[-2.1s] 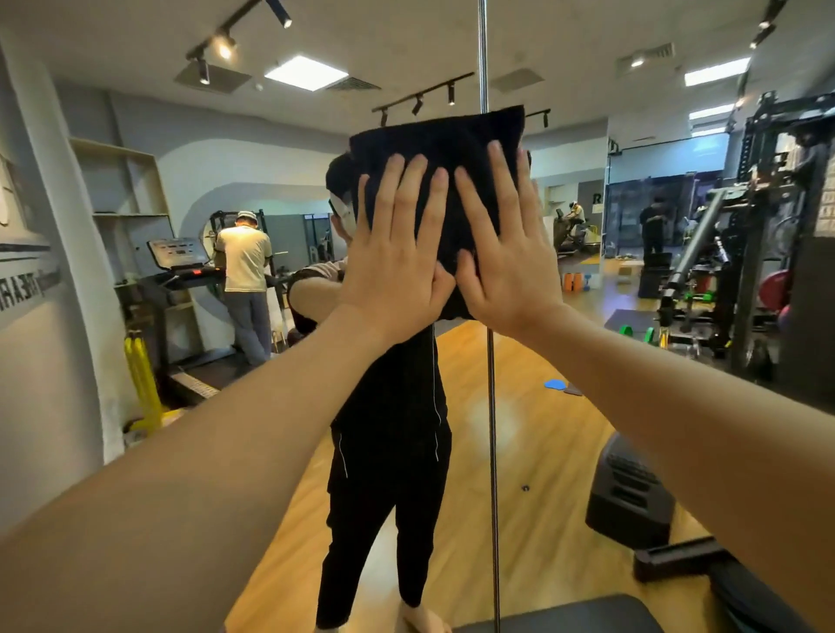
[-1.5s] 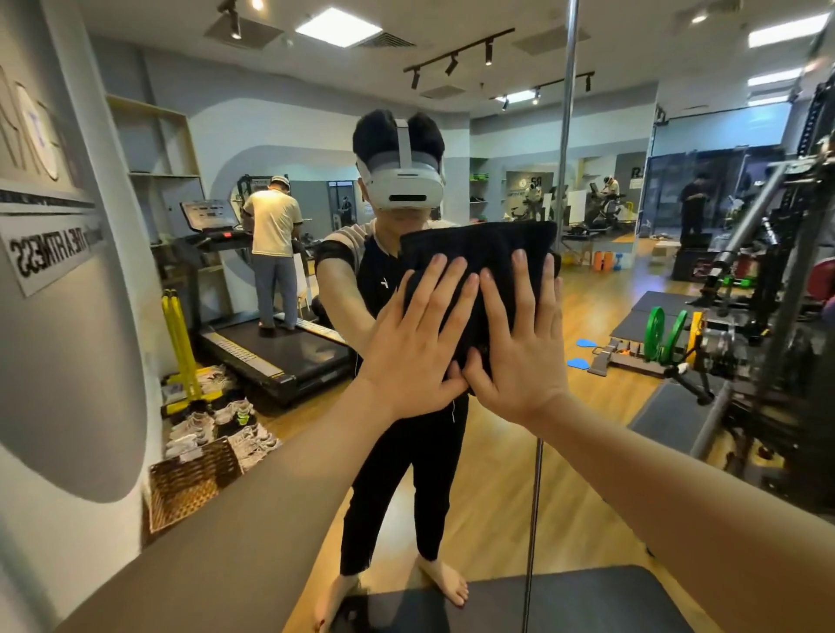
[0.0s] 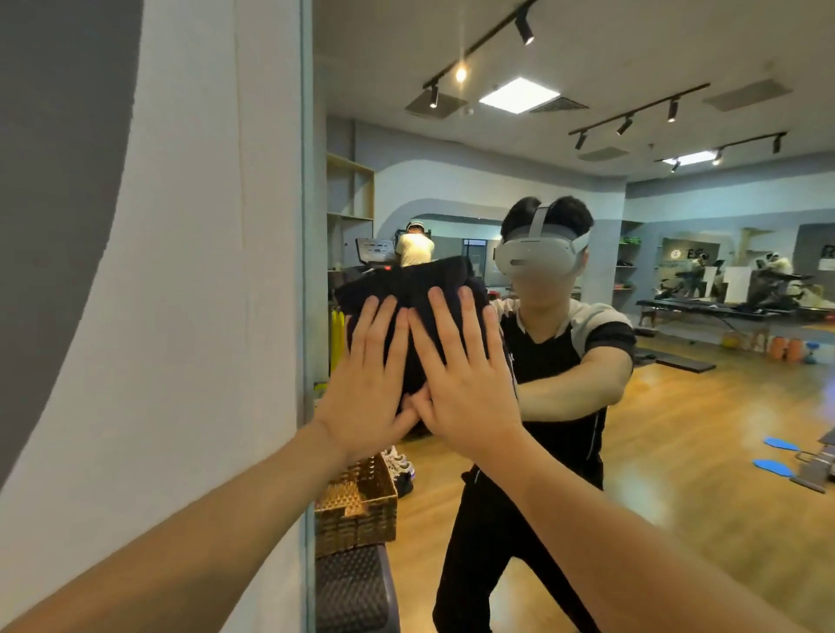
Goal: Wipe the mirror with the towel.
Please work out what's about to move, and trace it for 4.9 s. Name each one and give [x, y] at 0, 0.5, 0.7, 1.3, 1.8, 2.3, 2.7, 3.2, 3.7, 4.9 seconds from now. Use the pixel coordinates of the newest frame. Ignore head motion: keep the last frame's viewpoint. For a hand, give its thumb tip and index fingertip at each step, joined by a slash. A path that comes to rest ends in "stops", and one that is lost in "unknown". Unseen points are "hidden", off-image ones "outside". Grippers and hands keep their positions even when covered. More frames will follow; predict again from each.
black folded towel: [410, 326] [577, 265] [481, 287] outside outside outside [690, 370] [418, 337] [361, 366] [517, 400]
left hand: [438, 391]/[413, 321] [571, 294]/[565, 211] [474, 311]/[455, 238] outside outside outside [653, 406]/[669, 326] [392, 364]/[382, 301] [342, 394]/[331, 337] [511, 432]/[490, 367]
right hand: [433, 380]/[436, 314] [573, 275]/[602, 206] [476, 297]/[487, 233] outside outside outside [677, 404]/[715, 325] [390, 373]/[405, 300] [342, 404]/[353, 338] [521, 438]/[525, 371]

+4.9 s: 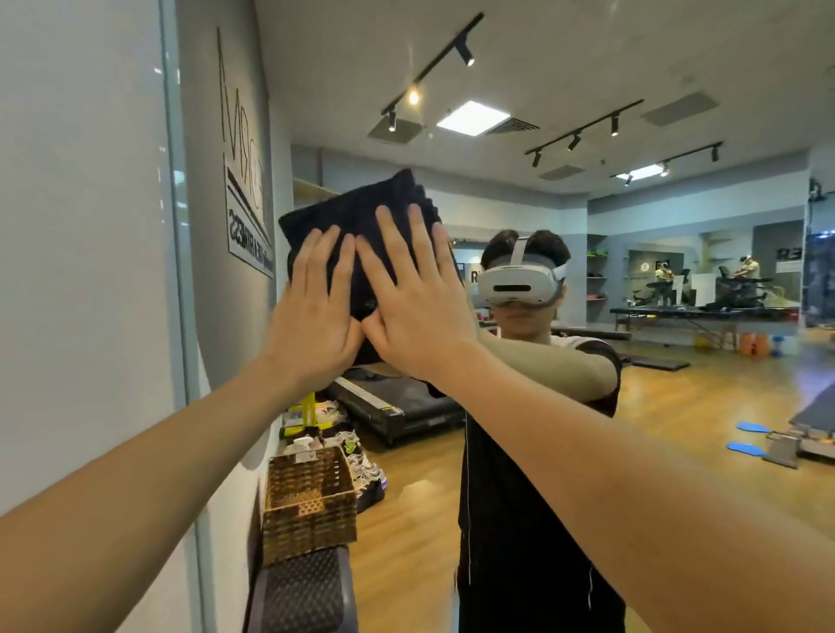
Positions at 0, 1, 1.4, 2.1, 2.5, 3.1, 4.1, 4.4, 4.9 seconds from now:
black folded towel: [367, 268] [773, 122] [797, 197] [762, 377] [635, 363] [407, 336] [235, 378] [268, 466] [498, 475]
left hand: [367, 305]/[341, 240] [791, 156]/[773, 65] [800, 246]/[790, 157] [718, 421]/[737, 340] [581, 406]/[595, 335] [371, 381]/[372, 320] [216, 415]/[201, 360] [248, 503]/[240, 442] [479, 515]/[485, 437]
right hand: [369, 301]/[368, 234] [816, 145]/[826, 53] [830, 240]/outside [761, 419]/[780, 337] [618, 408]/[637, 330] [392, 393]/[405, 317] [211, 424]/[222, 358] [267, 499]/[262, 440] [510, 503]/[512, 441]

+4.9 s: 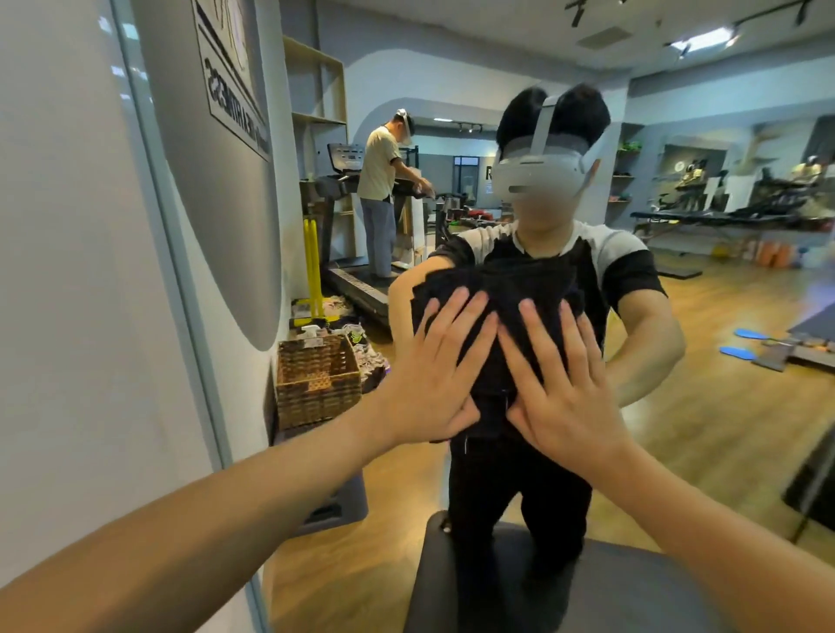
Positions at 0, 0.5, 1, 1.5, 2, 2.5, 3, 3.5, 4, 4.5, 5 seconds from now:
black folded towel: [496, 337] [362, 246] [529, 362] outside [804, 401] [825, 346] [677, 288] [304, 257] [229, 314] [402, 414] [654, 402]
left hand: [474, 374]/[486, 300] [344, 288]/[334, 214] [533, 420]/[538, 330] outside [781, 469]/[830, 380] [793, 364]/outside [604, 299]/[629, 239] [293, 286]/[273, 223] [224, 333]/[203, 295] [408, 465]/[393, 402] [642, 453]/[656, 373]
right hand: [505, 363]/[513, 304] [369, 292]/[365, 219] [550, 399]/[556, 335] outside [800, 461]/outside outside [642, 304]/[679, 221] [278, 294]/[295, 214] [225, 351]/[212, 288] [413, 456]/[402, 397] [664, 434]/[677, 363]

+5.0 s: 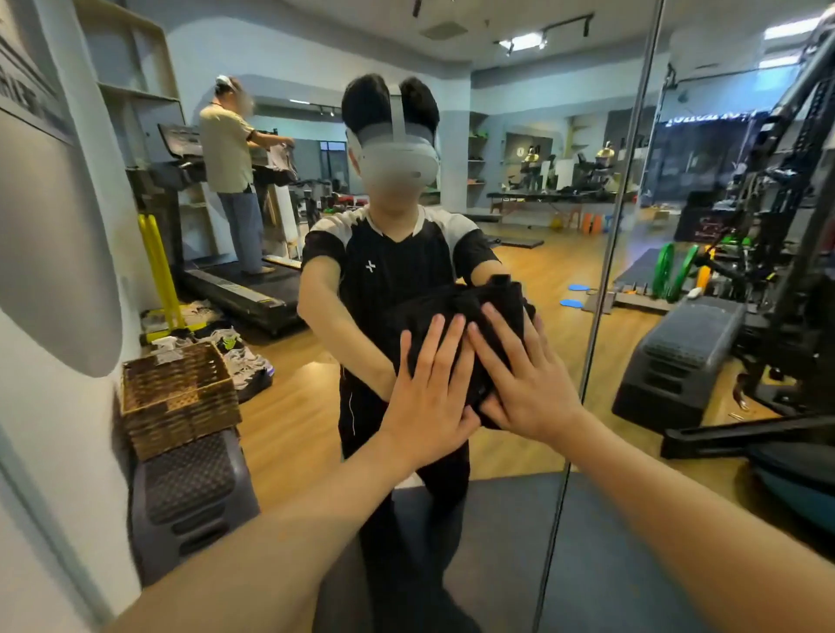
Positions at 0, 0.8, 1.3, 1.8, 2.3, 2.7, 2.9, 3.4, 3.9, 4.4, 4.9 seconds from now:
black folded towel: [465, 352] [566, 295] [492, 431] [259, 437] [73, 477] [103, 527] [138, 534] [418, 534] [550, 442] [534, 532] [374, 555]
left hand: [464, 397]/[463, 328] [556, 338]/[556, 278] [469, 467]/[484, 413] [221, 469]/[222, 428] [52, 494]/[35, 461] [90, 544]/[71, 515] [151, 558]/[118, 523] [418, 564]/[425, 523] [544, 471]/[547, 430] [521, 555]/[528, 523] [349, 575]/[359, 543]
right hand: [474, 377]/[475, 316] [567, 332]/[579, 274] [486, 460]/[499, 407] [236, 481]/[235, 426] [57, 513]/[48, 466] [108, 549]/[86, 516] [151, 552]/[126, 528] [459, 553]/[436, 520] [558, 475]/[567, 432] [521, 557]/[537, 517] [341, 589]/[369, 542]

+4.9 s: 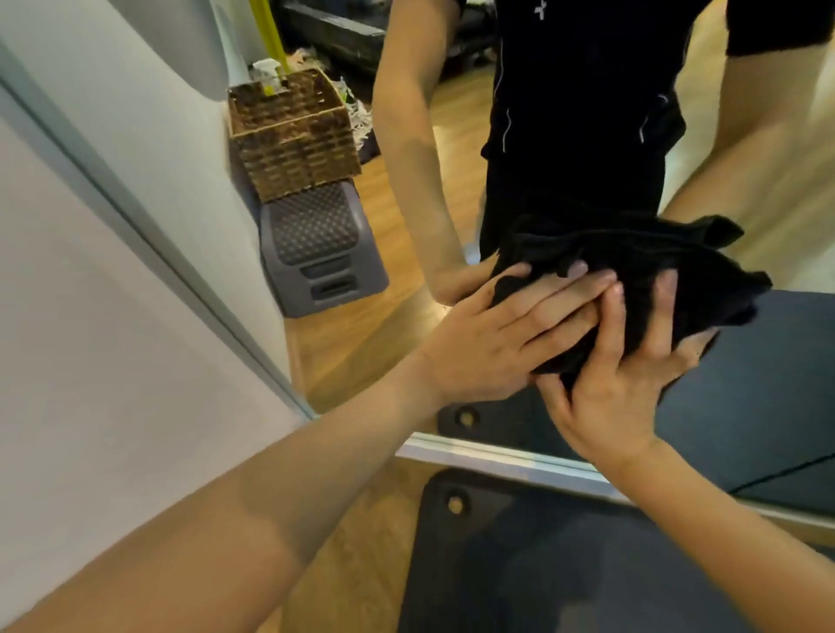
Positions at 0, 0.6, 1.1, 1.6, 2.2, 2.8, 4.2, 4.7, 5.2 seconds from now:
black folded towel: [618, 305] [248, 288] [287, 340] [441, 368] [804, 396] [768, 442] [325, 396] [364, 427] [507, 458]
left hand: [550, 331]/[587, 282] [246, 313]/[217, 264] [298, 365]/[262, 328] [439, 403]/[428, 361] [750, 432]/[816, 395] [722, 459]/[771, 441] [288, 397]/[297, 386] [330, 479]/[341, 428] [474, 533]/[481, 465]
right hand: [541, 345]/[626, 278] [245, 310]/[215, 267] [296, 359]/[264, 334] [470, 390]/[441, 364] [821, 422]/outside [738, 463]/[803, 442] [326, 408]/[306, 389] [377, 452]/[348, 425] [528, 477]/[496, 451]

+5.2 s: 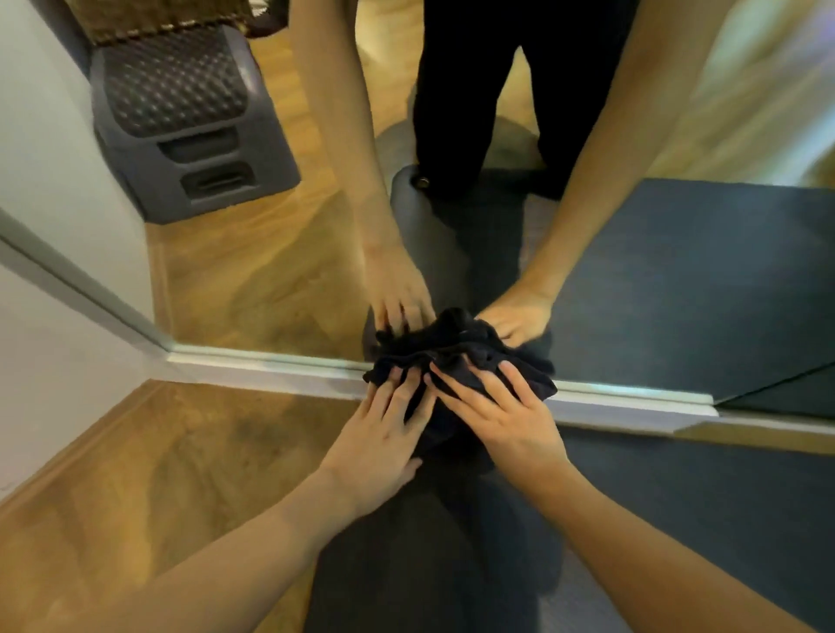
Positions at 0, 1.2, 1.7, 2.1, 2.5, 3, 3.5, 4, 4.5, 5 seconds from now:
black folded towel: [457, 382] outside hidden hidden hidden hidden hidden hidden hidden hidden
left hand: [412, 485]/[421, 395] outside unknown
right hand: [484, 406]/[441, 373] outside unknown

